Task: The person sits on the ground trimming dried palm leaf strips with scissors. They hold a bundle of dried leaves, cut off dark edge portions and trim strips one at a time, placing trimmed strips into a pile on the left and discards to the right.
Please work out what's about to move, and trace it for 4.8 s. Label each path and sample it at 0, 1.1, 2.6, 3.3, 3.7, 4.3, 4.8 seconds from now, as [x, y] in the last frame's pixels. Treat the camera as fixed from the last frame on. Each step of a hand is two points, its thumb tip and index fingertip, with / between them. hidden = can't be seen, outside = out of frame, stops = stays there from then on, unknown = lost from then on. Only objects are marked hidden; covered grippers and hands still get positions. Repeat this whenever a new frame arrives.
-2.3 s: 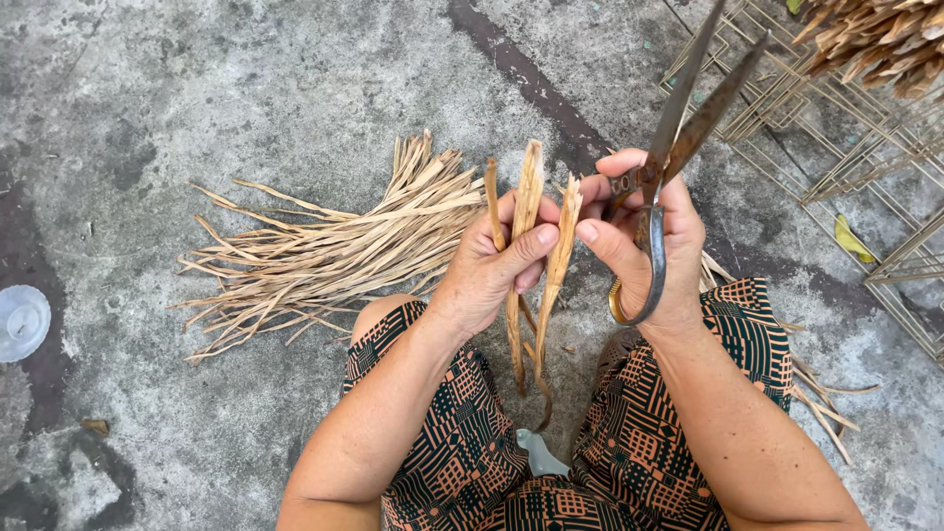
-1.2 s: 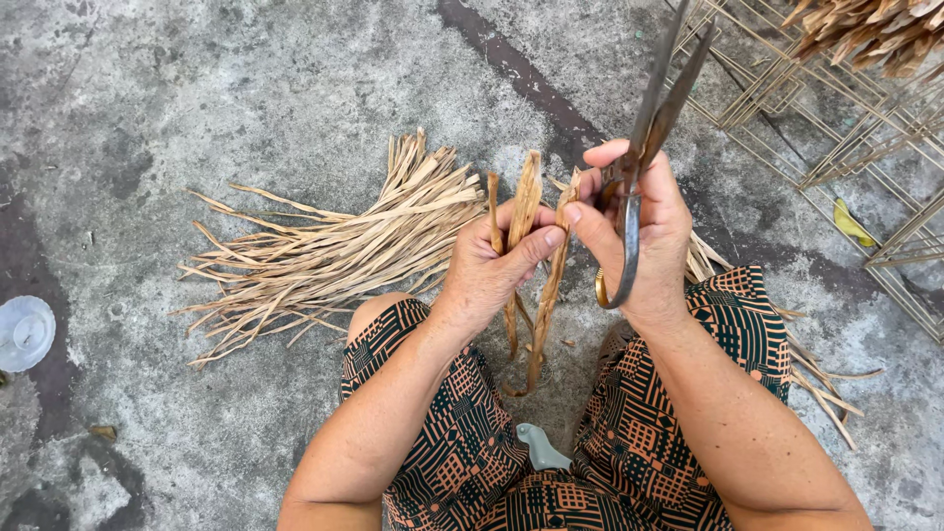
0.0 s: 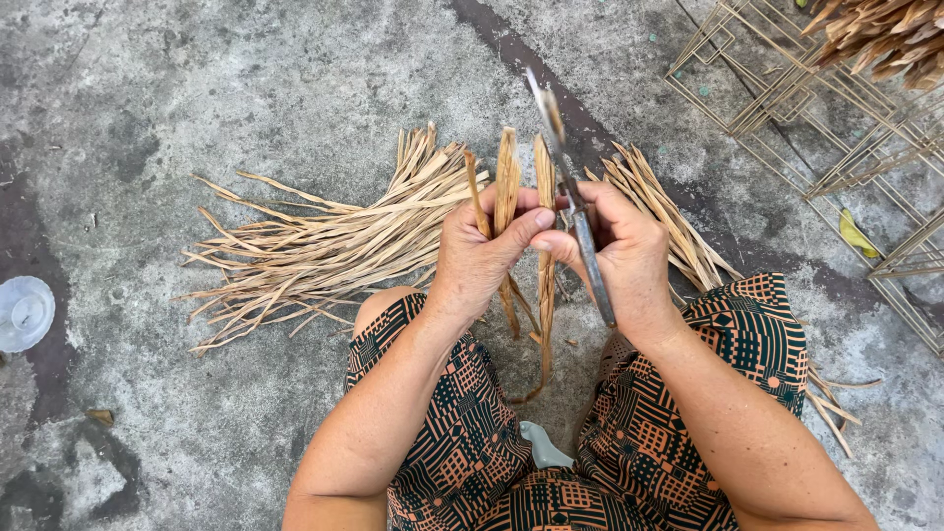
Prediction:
large rusty metal scissors: [572, 199] [694, 219] [717, 262] [653, 202] [719, 160] [720, 148] [669, 169]
bundle of dried palm leaf strips: hidden hidden hidden [431, 181] [573, 202] [530, 206] [536, 215]
left hand: [539, 213]/[535, 203] [465, 248]/[461, 236] [469, 259]/[471, 242] [448, 196]/[440, 186] [563, 239]/[555, 226] [562, 207]/[569, 207] [576, 217]/[580, 202]
right hand: [537, 238]/[560, 196] [653, 252]/[663, 221] [663, 300]/[680, 258] [604, 245]/[620, 200] [631, 199]/[674, 138] [636, 205]/[663, 145] [598, 209]/[632, 153]

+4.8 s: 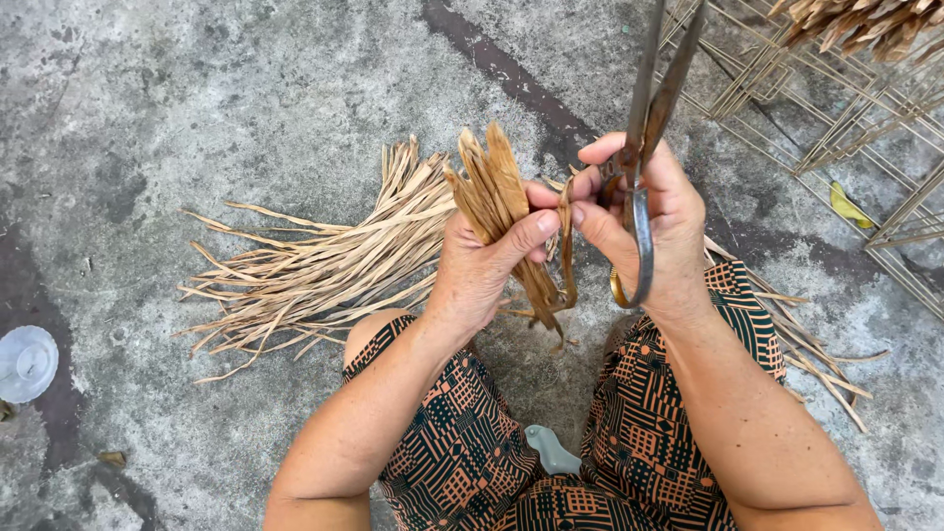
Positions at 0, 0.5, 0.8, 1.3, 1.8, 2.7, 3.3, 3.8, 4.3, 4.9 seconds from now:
large rusty metal scissors: [633, 165] [641, 186] [620, 207] [630, 179] [675, 155] [552, 206] [549, 203] [579, 179] [598, 175] [607, 201]
bundle of dried palm leaf strips: [509, 221] [501, 223] [502, 220] [499, 215] [534, 236] [493, 223] [491, 220] [499, 220] [485, 200] [561, 207]
left hand: [547, 220]/[551, 204] [541, 224]/[542, 206] [542, 224]/[537, 216] [532, 212]/[527, 202] [570, 241]/[571, 219] [527, 205]/[520, 197] [523, 208]/[518, 202] [528, 214]/[527, 208] [504, 189]/[519, 184] [578, 237]/[570, 202]
right hand: [568, 210]/[595, 152] [568, 218]/[600, 164] [567, 217]/[591, 178] [553, 219]/[587, 160] [591, 179]/[631, 143] [505, 255]/[551, 183] [512, 246]/[536, 193] [540, 217]/[554, 176] [543, 215]/[571, 157] [561, 224]/[608, 156]

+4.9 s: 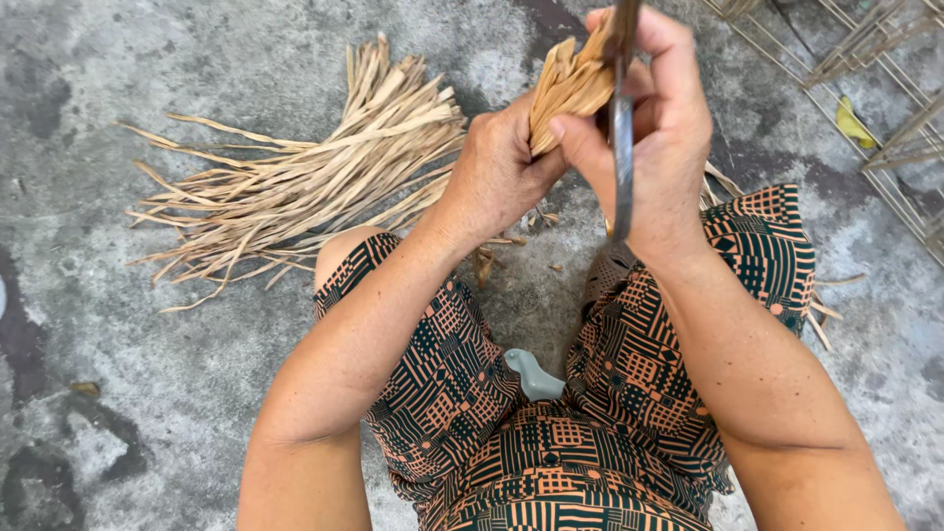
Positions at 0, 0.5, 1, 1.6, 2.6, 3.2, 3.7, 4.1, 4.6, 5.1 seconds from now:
large rusty metal scissors: [622, 96] hidden hidden [657, 60] [719, 165] [665, 25] [686, 5] [701, 26] [696, 21] [588, 98]
bundle of dried palm leaf strips: [568, 100] [715, 137] outside [638, 132] [638, 132] hidden hidden hidden hidden hidden
thick bundle of dried palm leaf strips: hidden hidden hidden hidden [443, 233] [405, 38] [516, 92] [543, 90] [540, 94] [483, 78]
left hand: [580, 146]/[574, 102] [591, 177]/[594, 116] [515, 84]/[514, 56] [387, 84]/[387, 70] [466, 231]/[452, 207] [442, 61]/[444, 43] [548, 122]/[554, 101] [575, 126]/[581, 105] [566, 121]/[581, 109] [505, 82]/[517, 75]

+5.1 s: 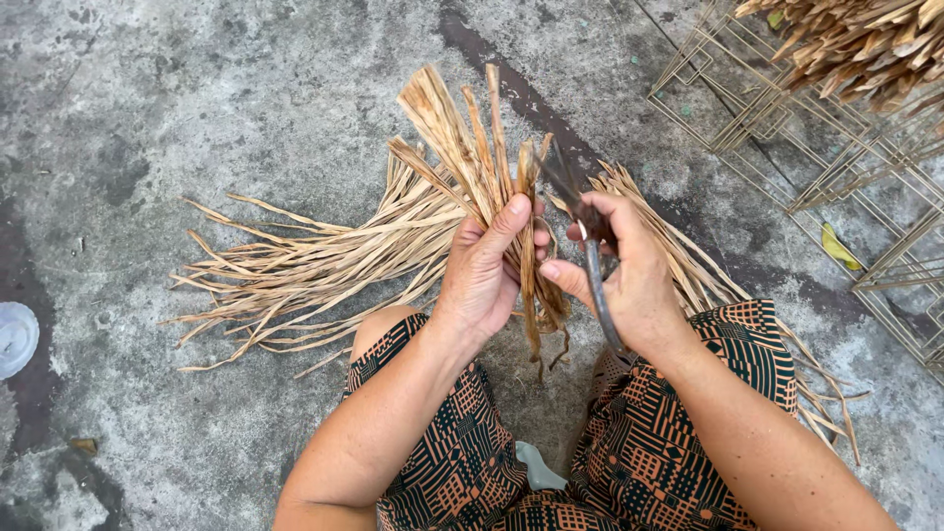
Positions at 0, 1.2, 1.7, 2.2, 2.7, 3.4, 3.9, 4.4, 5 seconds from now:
large rusty metal scissors: [586, 221] [565, 228] [607, 216] [650, 181] [666, 193] [673, 185] [623, 198] [608, 206] [684, 178]
thick bundle of dried palm leaf strips: [499, 199] [504, 203] [507, 208] [546, 232] [561, 236] [496, 220] [521, 236] [523, 238] [536, 244]
left hand: [517, 204]/[527, 198] [534, 210]/[542, 205] [538, 220]/[543, 212] [567, 246]/[587, 217] [578, 264]/[586, 259] [517, 219]/[529, 229] [548, 226]/[551, 224] [554, 231]/[552, 225] [566, 256]/[564, 243]
right hand: [543, 270]/[581, 203] [525, 275]/[557, 211] [551, 246]/[578, 200] [597, 211]/[622, 173] [600, 215]/[647, 173] [600, 225]/[626, 174] [570, 229]/[594, 189] [558, 236]/[589, 194] [607, 212]/[637, 172]

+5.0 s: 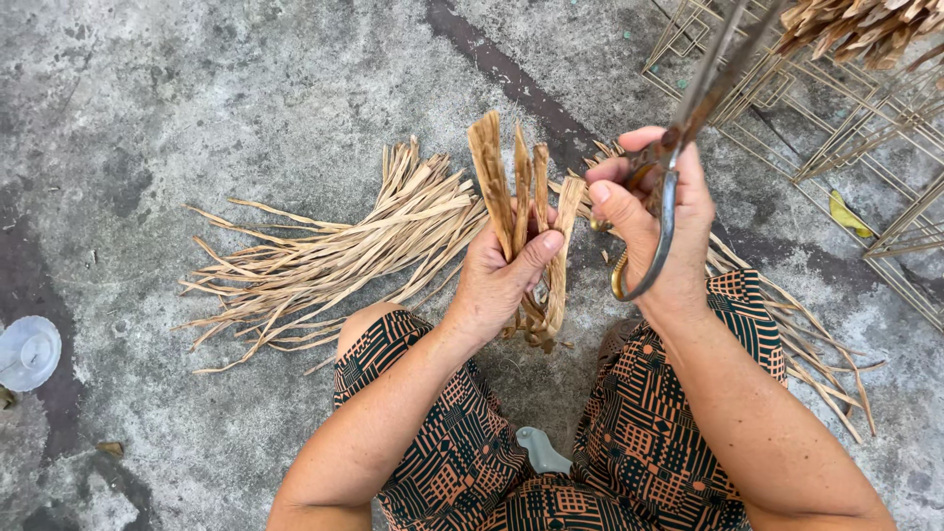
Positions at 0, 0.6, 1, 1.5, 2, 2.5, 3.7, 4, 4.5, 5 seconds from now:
large rusty metal scissors: [667, 150] [637, 168] [632, 175] [592, 204] [535, 216] [535, 221] [616, 175] [618, 176] [560, 216] [662, 156]
thick bundle of dried palm leaf strips: [524, 229] [508, 231] [505, 229] [478, 214] [453, 210] [454, 211] [544, 212] [549, 213] [531, 209] [560, 215]
left hand: [554, 239]/[553, 226] [548, 238]/[543, 227] [540, 229]/[546, 219] [518, 214]/[525, 203] [490, 201]/[487, 198] [494, 199]/[497, 197] [569, 241]/[569, 230] [576, 249]/[573, 246] [547, 240]/[542, 208] [565, 245]/[579, 242]
right hand: [591, 191]/[619, 148] [564, 213]/[595, 162] [564, 211]/[592, 164] [538, 237]/[568, 174] [501, 271]/[538, 197] [506, 273]/[533, 215] [558, 210]/[590, 160] [563, 208]/[591, 162] [528, 239]/[548, 186] [609, 177]/[646, 138]

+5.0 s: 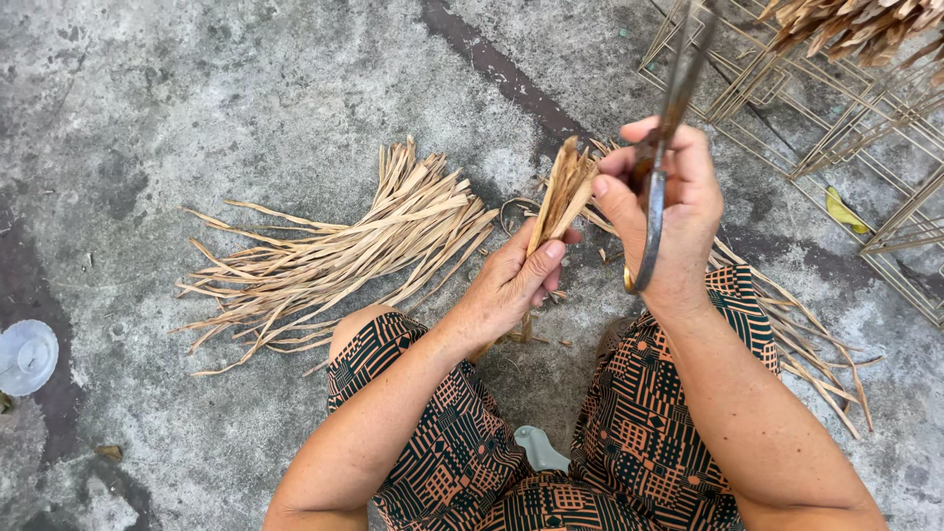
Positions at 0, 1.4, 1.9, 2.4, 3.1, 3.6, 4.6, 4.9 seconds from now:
large rusty metal scissors: [655, 155] [610, 175] [618, 188] [598, 198] [590, 214] [610, 193] [608, 206] [607, 211]
thick bundle of dried palm leaf strips: [555, 214] [487, 230] [499, 232] [490, 227] [506, 237] [514, 234] [516, 221] [532, 215]
left hand: [560, 244]/[575, 241] [525, 222]/[517, 218] [543, 227]/[540, 227] [538, 230]/[538, 226] [544, 243]/[538, 233] [547, 230]/[540, 225] [547, 198]/[544, 191] [569, 195]/[565, 194]
right hand: [603, 176]/[639, 137] [564, 209]/[582, 159] [565, 221]/[575, 172] [552, 233]/[564, 183] [559, 236]/[562, 193] [566, 230]/[577, 184] [562, 251]/[607, 188] [558, 260]/[607, 200]

